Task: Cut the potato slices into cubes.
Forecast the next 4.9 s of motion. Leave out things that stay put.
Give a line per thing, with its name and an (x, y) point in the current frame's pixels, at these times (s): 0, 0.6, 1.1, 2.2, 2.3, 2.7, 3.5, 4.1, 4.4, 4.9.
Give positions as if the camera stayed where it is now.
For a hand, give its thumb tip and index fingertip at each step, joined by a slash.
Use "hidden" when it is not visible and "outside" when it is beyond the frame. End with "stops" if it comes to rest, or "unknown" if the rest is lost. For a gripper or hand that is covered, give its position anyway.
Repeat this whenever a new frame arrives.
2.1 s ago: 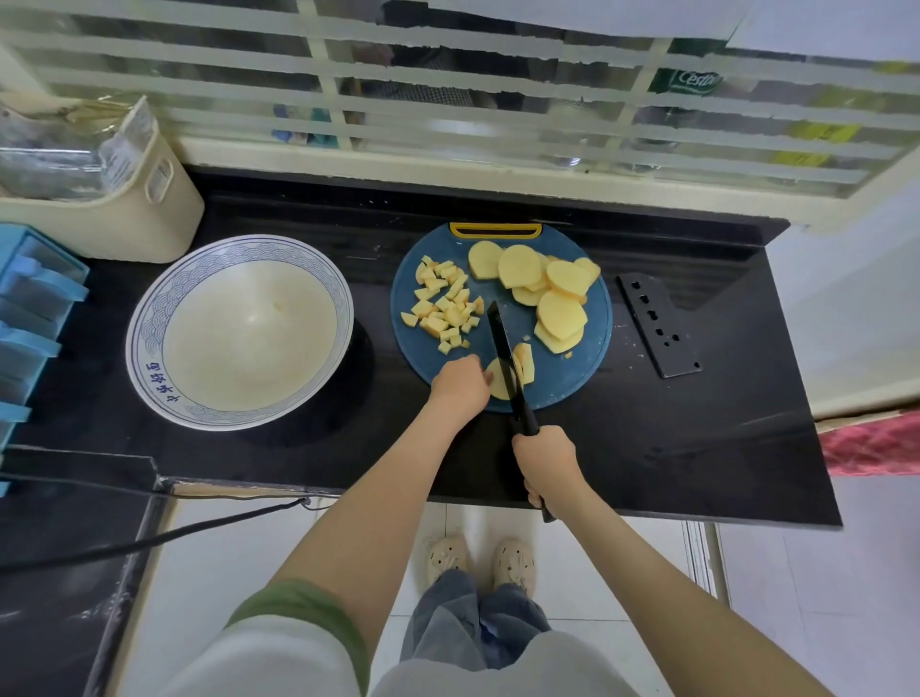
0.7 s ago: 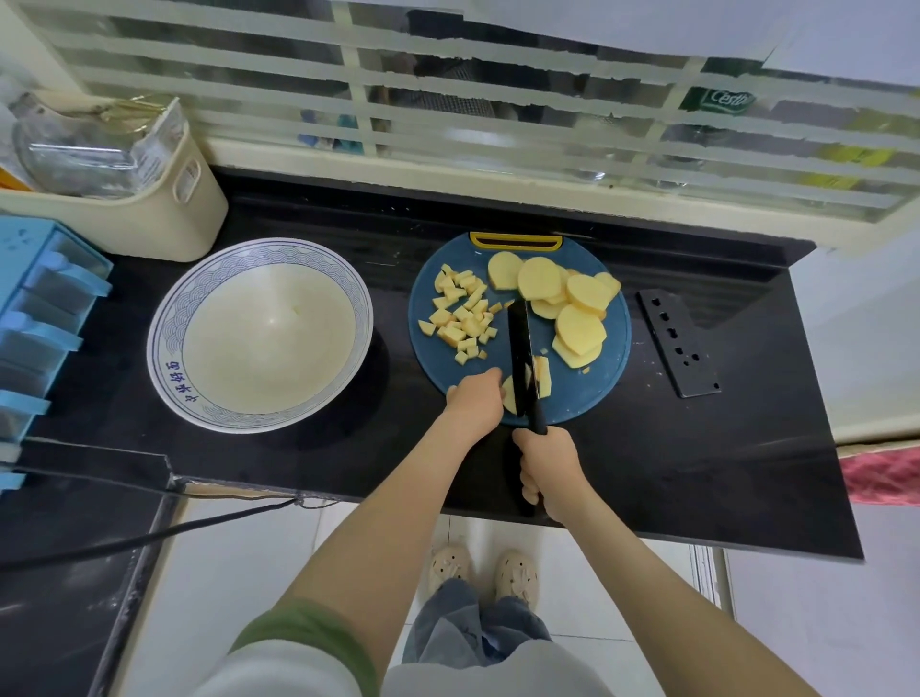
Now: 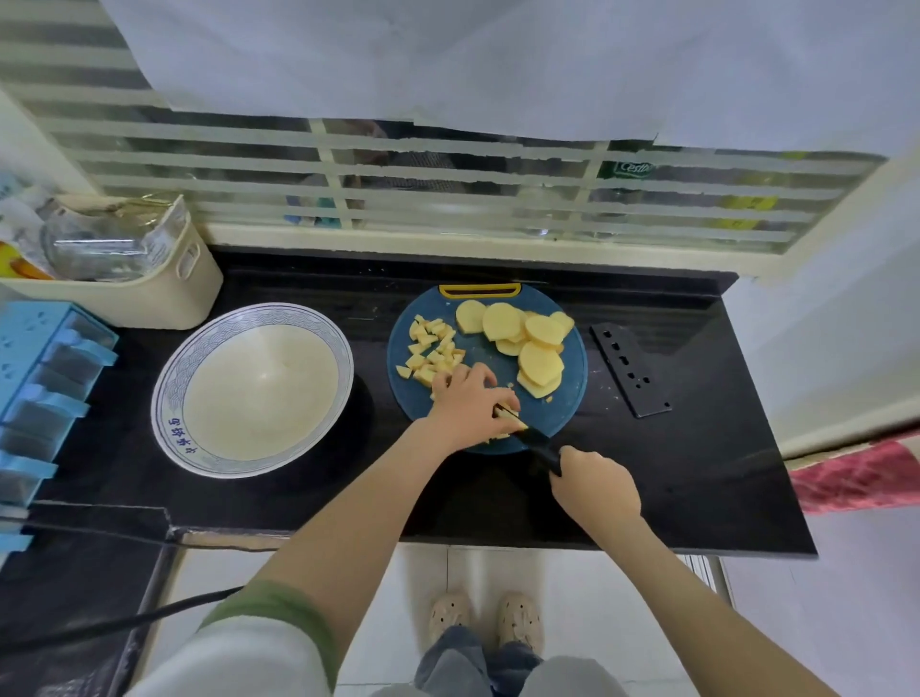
black kitchen knife: (529, 435) (535, 440) (559, 432) (540, 428) (541, 430) (547, 429) (562, 424) (536, 420) (525, 425) (525, 427)
left hand: (519, 414)/(517, 403) (485, 364)/(489, 359) (523, 428)/(465, 389) (500, 405)/(497, 406) (498, 411)/(497, 403) (489, 404)/(493, 393) (520, 409)/(512, 377) (495, 435)/(469, 382) (488, 436)/(466, 408) (490, 436)/(471, 405)
right hand: (552, 462)/(564, 472) (573, 471)/(582, 485) (576, 470)/(580, 489) (551, 466)/(553, 478) (552, 468)/(554, 479) (556, 467)/(558, 476) (569, 464)/(571, 475) (541, 455)/(544, 470) (530, 464)/(533, 479) (527, 467)/(531, 484)

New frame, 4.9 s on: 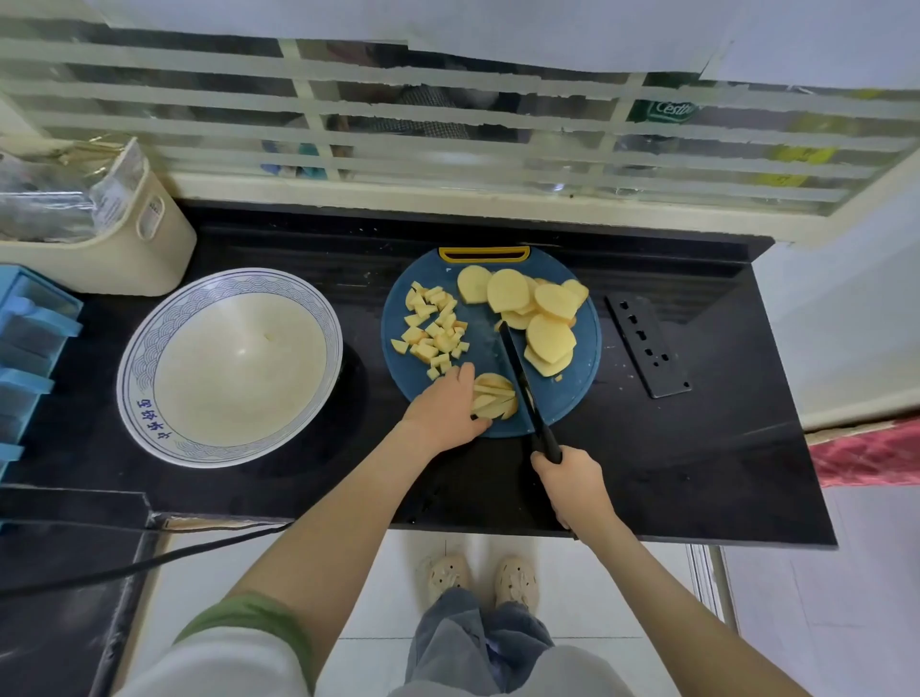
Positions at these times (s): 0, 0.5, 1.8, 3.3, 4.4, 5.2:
black kitchen knife: (532, 408) (536, 408) (519, 415) (509, 413) (515, 394) (497, 402)
left hand: (493, 418)/(473, 384) (513, 402)/(490, 358) (484, 387)/(485, 382) (477, 374)/(470, 369) (492, 401)/(480, 365) (470, 385)/(473, 384)
right hand: (533, 452)/(537, 470) (536, 451)/(541, 471) (516, 458)/(518, 479) (506, 466)/(505, 475) (515, 448)/(520, 456) (495, 451)/(498, 461)

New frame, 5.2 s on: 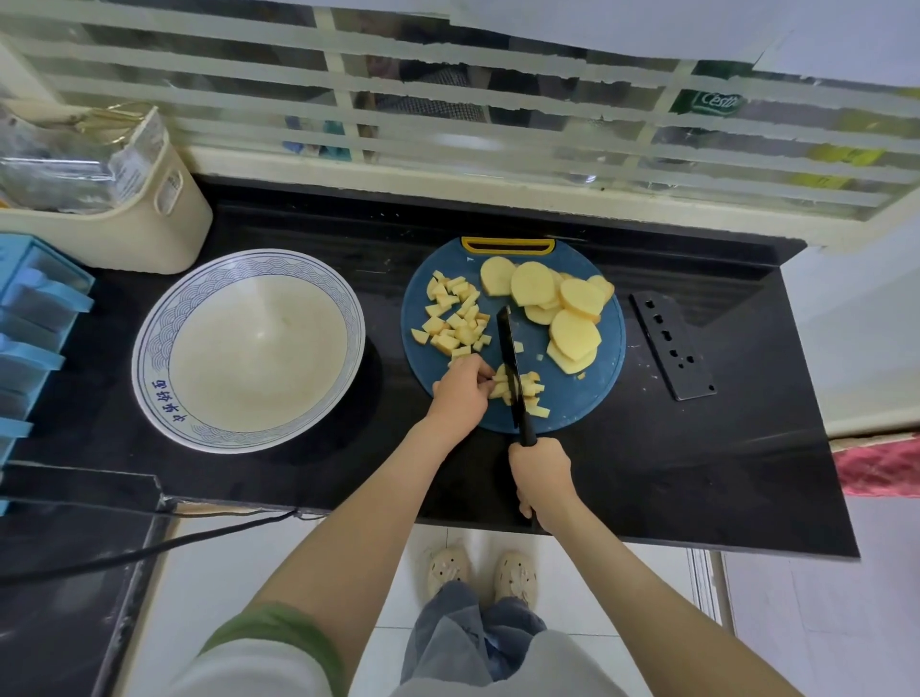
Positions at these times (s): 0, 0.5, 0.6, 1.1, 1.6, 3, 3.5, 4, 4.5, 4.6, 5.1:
black kitchen knife: (517, 398) (523, 378) (529, 372) (515, 388) (502, 394) (556, 380) (575, 341) (565, 344) (586, 353) (584, 349) (578, 338)
partly cut potato slices: (519, 391) (509, 385) (508, 384) (521, 389) (522, 388) (526, 389) (526, 389) (533, 393) (526, 383) (521, 375) (505, 343)
left hand: (491, 379)/(494, 379) (499, 399)/(494, 378) (493, 395)/(493, 376) (494, 387)/(489, 378) (485, 386)/(485, 378) (525, 331)/(511, 355) (515, 334)/(516, 303) (518, 372)/(514, 373) (528, 421)/(534, 401) (527, 408)/(530, 390) (495, 383)/(492, 362)
right hand: (514, 448)/(517, 458) (519, 428)/(525, 436) (527, 425)/(531, 435) (517, 440)/(519, 453) (508, 448)/(506, 461) (587, 398)/(599, 403) (576, 389)/(606, 399) (558, 394)/(587, 410) (577, 399)/(598, 421) (576, 398)/(594, 420) (569, 386)/(583, 405)

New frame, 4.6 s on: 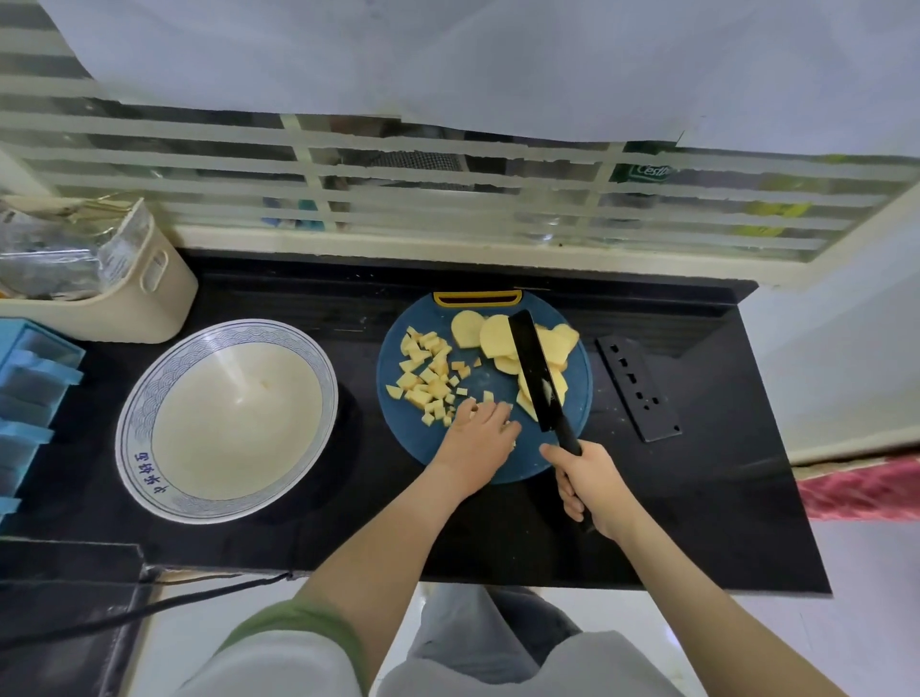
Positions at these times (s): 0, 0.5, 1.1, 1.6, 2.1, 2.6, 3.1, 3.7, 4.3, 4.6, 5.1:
black kitchen knife: (546, 401) (542, 389) (546, 380) (548, 371) (552, 373) (564, 375) (578, 378) (611, 389) (594, 390) (565, 411) (531, 471)
partly cut potato slices: (493, 424) (477, 393) hidden hidden hidden hidden hidden hidden hidden hidden hidden
stack of round potato slices: (552, 343) (552, 343) (552, 343) (552, 343) (552, 343) (552, 343) (552, 343) (552, 352) (549, 356) (511, 429) (498, 453)
left hand: (501, 456)/(502, 438) (469, 432)/(465, 412) (481, 416)/(484, 396) (490, 427)/(500, 404) (491, 447)/(503, 421) (497, 450)/(492, 414) (517, 397)/(521, 365) (555, 367)/(564, 335) (563, 370)/(549, 328) (529, 449)/(516, 394) (503, 469)/(485, 424)
right hand: (542, 448)/(559, 470) (536, 436)/(549, 454) (539, 423)/(553, 440) (541, 411)/(553, 429) (543, 415)/(555, 435) (553, 418)/(565, 438) (565, 421)/(578, 445) (592, 430)/(602, 454) (577, 428)/(584, 452) (554, 458)/(562, 476) (527, 524)/(531, 541)

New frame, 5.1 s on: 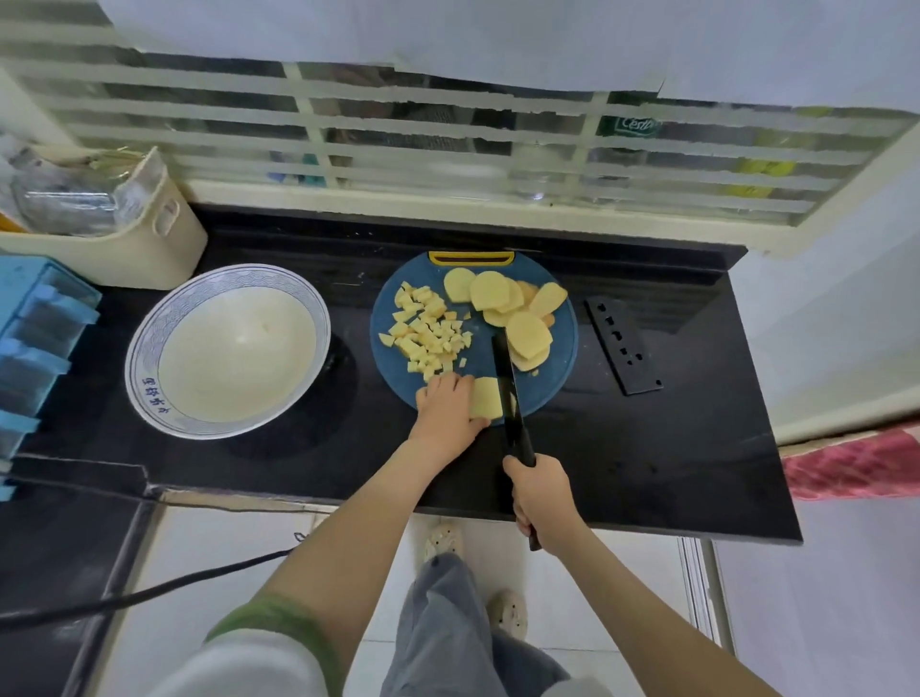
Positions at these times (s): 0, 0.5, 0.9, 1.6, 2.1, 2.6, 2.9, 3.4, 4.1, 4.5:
stack of round potato slices: (483, 398) (486, 392) (486, 392) (485, 389) (484, 391) (484, 392) (486, 391) (495, 384) stops
left hand: (487, 412)/(471, 372) (495, 407)/(476, 369) (493, 409)/(476, 369) (488, 407)/(472, 370) (484, 402)/(472, 361) (463, 389)/(462, 386) (463, 390)/(463, 388) (471, 383)/(466, 385) stops

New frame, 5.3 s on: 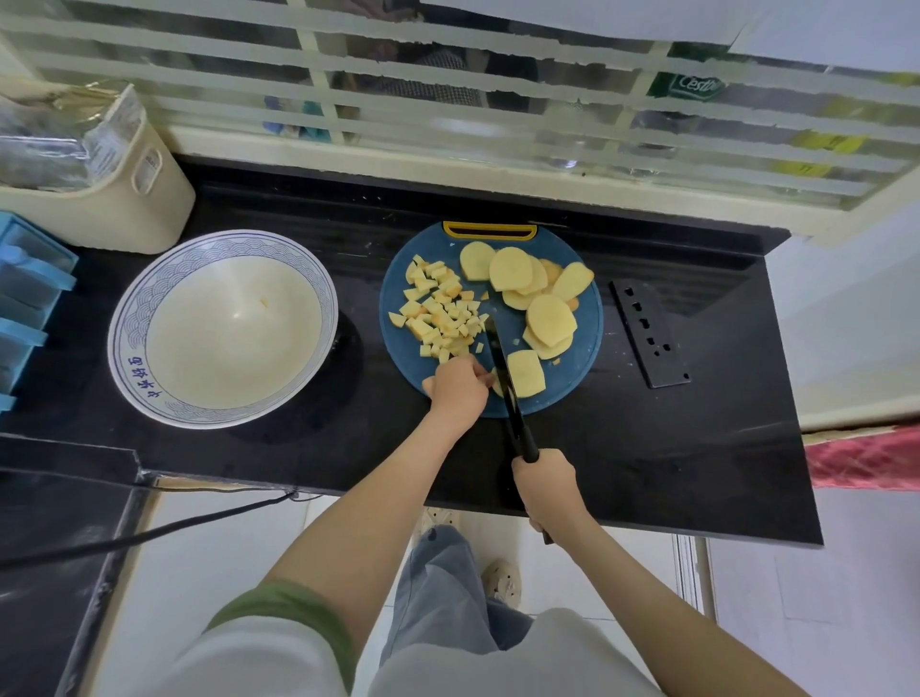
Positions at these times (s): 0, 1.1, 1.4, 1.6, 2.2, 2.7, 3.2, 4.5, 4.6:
black kitchen knife: (512, 402) (531, 401) (518, 399) (533, 394) (582, 400) (570, 401) (550, 399) (526, 393) (525, 391)
stack of round potato slices: (519, 374) (499, 364) (513, 367) (516, 367) (527, 366) (519, 380) (514, 377) stops
left hand: (486, 369)/(485, 375) (456, 332)/(501, 352) (475, 343)/(502, 347) (470, 346)/(490, 348) (550, 375)/(503, 341) (514, 396)/(535, 342) (510, 394)/(503, 337) (489, 403)/(494, 356) (487, 405)/(495, 357)
right hand: (515, 459)/(517, 467) (512, 450)/(535, 475) (503, 448)/(528, 474) (513, 438)/(536, 466) (572, 450)/(581, 469) (562, 447)/(565, 463) (552, 452)/(554, 465) (528, 446)/(528, 457) (527, 443)/(526, 454)

